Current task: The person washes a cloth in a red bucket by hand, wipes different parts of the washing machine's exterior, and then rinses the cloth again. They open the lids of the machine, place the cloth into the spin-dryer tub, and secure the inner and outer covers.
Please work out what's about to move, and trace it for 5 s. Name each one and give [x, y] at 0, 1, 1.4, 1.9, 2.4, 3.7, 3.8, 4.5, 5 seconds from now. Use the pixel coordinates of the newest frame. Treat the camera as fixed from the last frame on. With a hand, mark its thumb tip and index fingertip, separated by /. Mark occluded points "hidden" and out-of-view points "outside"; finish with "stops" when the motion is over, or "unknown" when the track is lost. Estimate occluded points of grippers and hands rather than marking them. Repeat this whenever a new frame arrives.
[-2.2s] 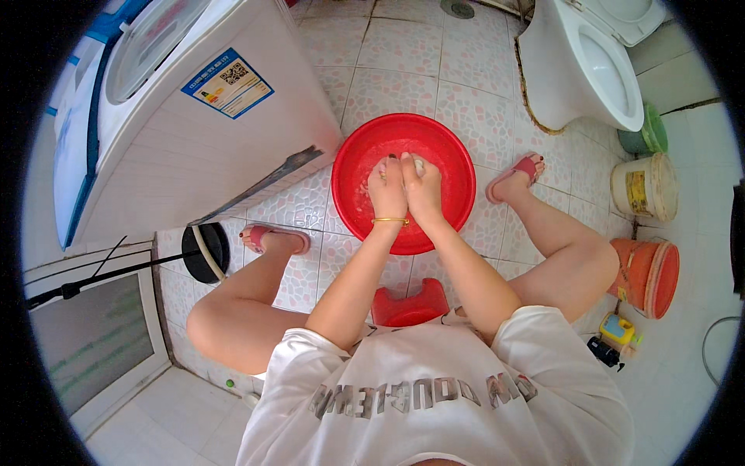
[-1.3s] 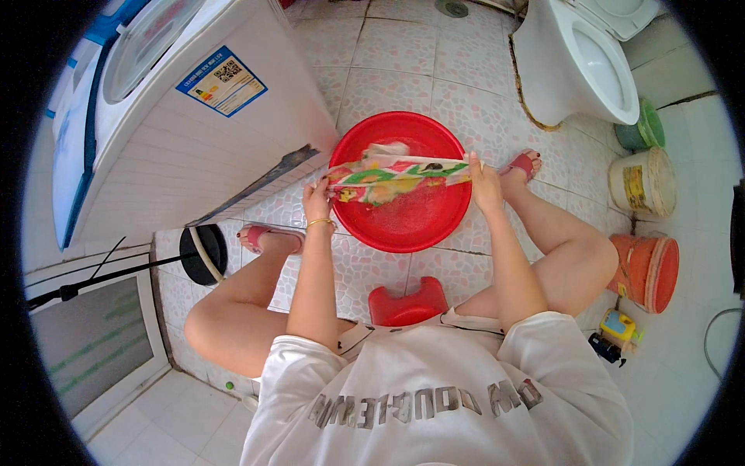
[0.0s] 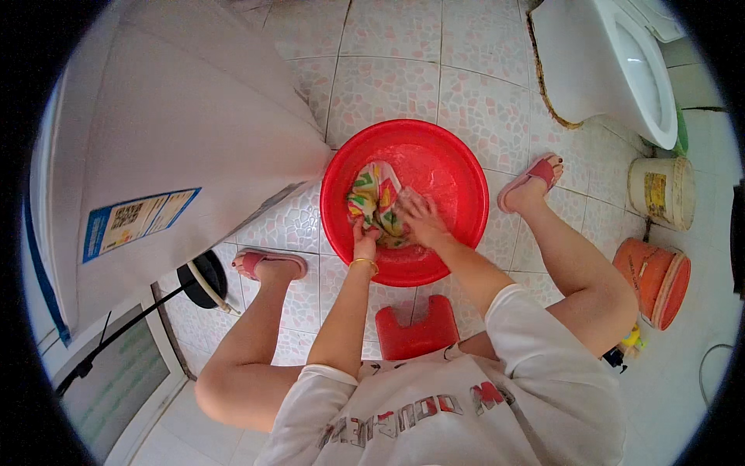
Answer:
colorful floral cloth: [377, 203] [416, 221] [393, 206] [404, 207] [398, 216] [383, 210] [395, 204] [404, 218] [416, 215]
left hand: [377, 227]/[366, 212] [403, 202]/[405, 202] [413, 213]/[403, 209] [368, 205]/[362, 195] [371, 198]/[391, 186] [379, 223]/[363, 205] [380, 219]/[370, 206] [380, 205]/[400, 201] [378, 206]/[408, 196]
right hand: [412, 224]/[403, 199] [419, 191]/[423, 197] [417, 217]/[406, 187] [430, 195]/[427, 178] [365, 235]/[377, 235] [418, 212]/[403, 196] [423, 206]/[415, 186] [418, 216]/[418, 196] [450, 176]/[423, 171]

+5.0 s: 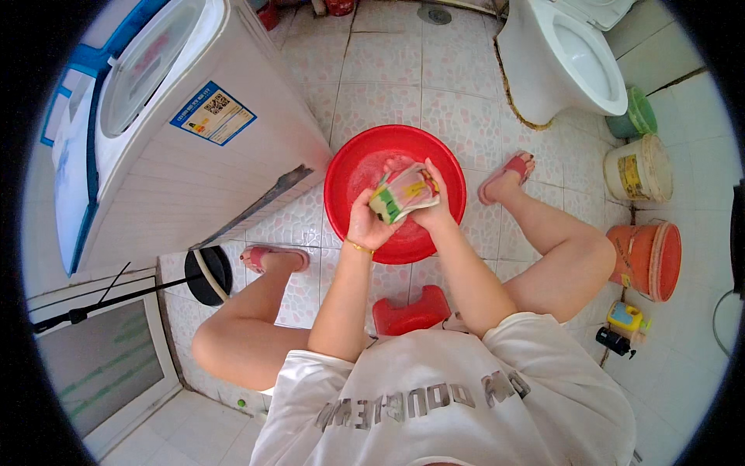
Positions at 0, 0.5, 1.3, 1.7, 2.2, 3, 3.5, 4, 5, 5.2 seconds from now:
colorful floral cloth: [403, 193] [377, 202] [393, 193] [400, 200] [378, 227] [413, 190] [404, 217] [399, 204] [348, 161] [328, 124]
left hand: [371, 187]/[396, 180] [356, 186]/[380, 179] [397, 181]/[398, 207] [403, 195]/[404, 186] [364, 182]/[387, 181] [432, 232]/[434, 228] [444, 263]/[440, 257] [426, 242]/[423, 239] [305, 161]/[302, 161] [277, 156]/[295, 154]
right hand: [427, 158]/[406, 157] [364, 218]/[366, 212] [403, 160]/[402, 174] [404, 167]/[399, 182] [365, 218]/[369, 210] [381, 155]/[364, 172] [364, 197]/[377, 211] [371, 180]/[380, 193] [409, 160]/[393, 133] [445, 87]/[426, 75]

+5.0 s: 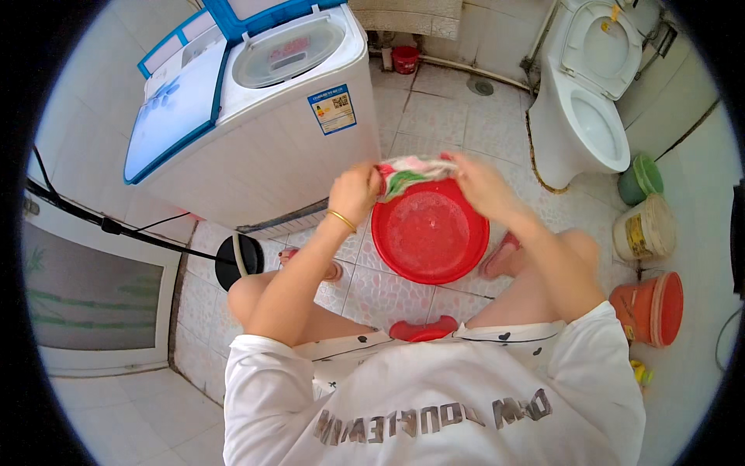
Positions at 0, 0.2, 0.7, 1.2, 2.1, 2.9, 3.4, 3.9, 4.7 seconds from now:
colorful floral cloth: [410, 175] [404, 142] [447, 137] [416, 124] [427, 156] [428, 10] outside outside [265, 4]
left hand: [377, 169]/[372, 171] [356, 160]/[368, 164] [442, 181]/[433, 135] [416, 93]/[428, 104] [388, 186]/[388, 161] [206, 24]/[208, 8] outside/[226, 4] stops
right hand: [455, 179]/[446, 160] [486, 127]/[474, 120] [474, 75]/[458, 83] [435, 132]/[430, 119] [475, 124]/[473, 110] outside outside outside [266, 13]/[239, 6]

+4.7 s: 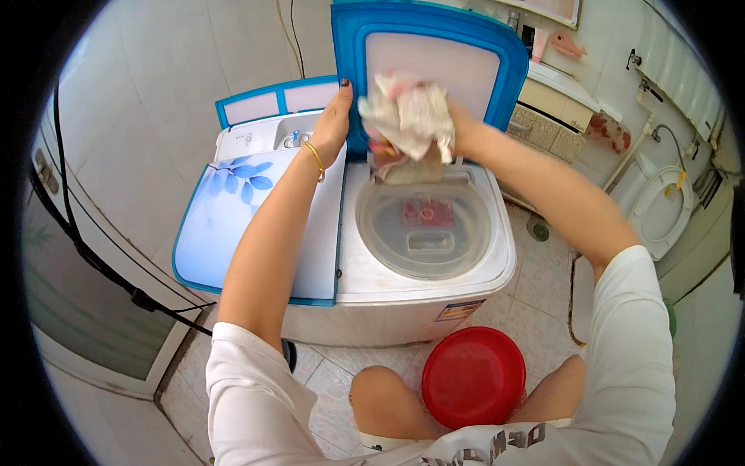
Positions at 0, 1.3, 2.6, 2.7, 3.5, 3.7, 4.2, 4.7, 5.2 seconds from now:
colorful floral cloth: [407, 122] [388, 55] [383, 73] [430, 77] [462, 171] [462, 171] [491, 269] [366, 277] [510, 335]
left hand: [345, 81]/[352, 89] [342, 75]/[364, 83] [342, 77]/[365, 88] [339, 77]/[350, 99] [331, 77]/[330, 99] [325, 75]/[329, 92] [341, 72]/[344, 85] [338, 73]/[326, 89] [408, 273]/[427, 245]
right hand: [403, 134]/[376, 108] [388, 51]/[375, 27] [380, 51]/[377, 30] [439, 55]/[443, 32] [482, 175]/[481, 155] [476, 179]/[477, 161] [502, 295]/[513, 257] [359, 307]/[360, 275] [547, 299]/[513, 291]

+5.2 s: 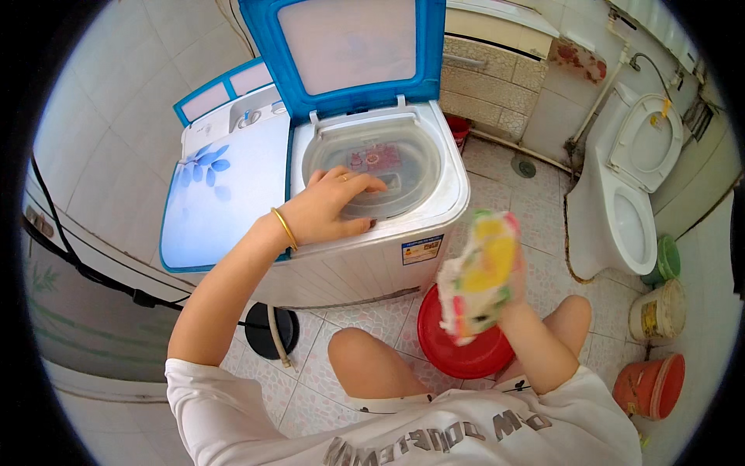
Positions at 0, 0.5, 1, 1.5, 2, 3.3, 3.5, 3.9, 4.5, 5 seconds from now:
colorful floral cloth: [480, 274] [511, 260] [451, 64] [416, 75] [440, 154] [420, 142] [401, 139] [429, 160] [433, 176] [422, 258]
transparent inner spin-tub lid: [375, 170] [365, 88] [361, 81] [354, 81] [367, 83] [379, 105] stops
white perforated plastic disc: hidden [385, 215] [385, 215] [385, 215] [385, 215] [385, 215] [385, 215] [385, 215] [385, 215] [389, 243]
left hand: [362, 221]/[377, 192] [324, 65]/[317, 47] [313, 66]/[313, 53] [310, 65]/[312, 51] [309, 72]/[314, 53] [307, 227]/[319, 205] [315, 232]/[326, 204] [335, 264]/[328, 206] [294, 238]/[281, 194] [292, 217]/[273, 185]
right hand: [516, 232]/[476, 227] [551, 239]/[526, 221] [454, 73]/[441, 38] [428, 96]/[414, 71] [454, 146]/[442, 134] [437, 148]/[430, 128] [415, 138]/[391, 119] [435, 157]/[445, 150] [453, 181]/[436, 180] [405, 263]/[403, 256]

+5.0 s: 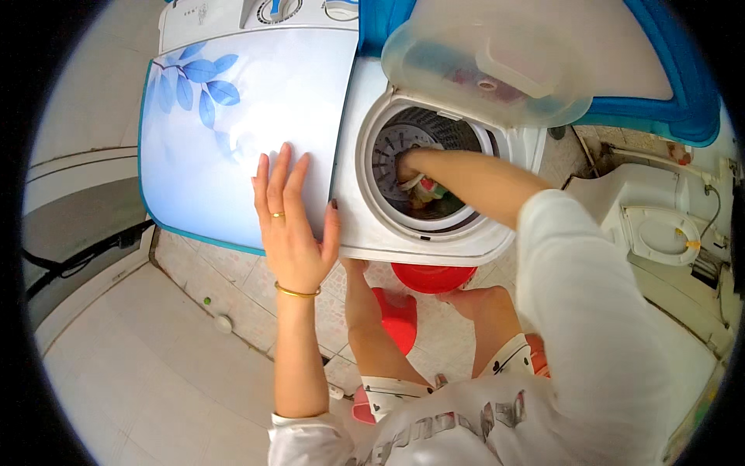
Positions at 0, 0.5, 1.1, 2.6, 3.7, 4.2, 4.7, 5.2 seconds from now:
colorful floral cloth: [424, 189] [435, 175] [306, 201] [443, 193] [489, 253] [499, 180] [392, 165] [396, 189]
white perforated plastic disc: [398, 161] [403, 150] [263, 103] [245, 91] stops
left hand: [327, 201]/[307, 154] [328, 202]/[314, 154] [243, 226]/[206, 202] [308, 202]/[310, 156] [332, 235]/[324, 204] [392, 235]/[383, 234] [390, 220]/[385, 215] [412, 208]/[408, 202]
right hand: [406, 189]/[406, 174] [411, 157]/[415, 176] [241, 152]/[290, 141] [486, 191]/[474, 160] [547, 252]/[532, 215] [521, 181]/[527, 151] [368, 161]/[394, 145] [385, 201]/[376, 183]

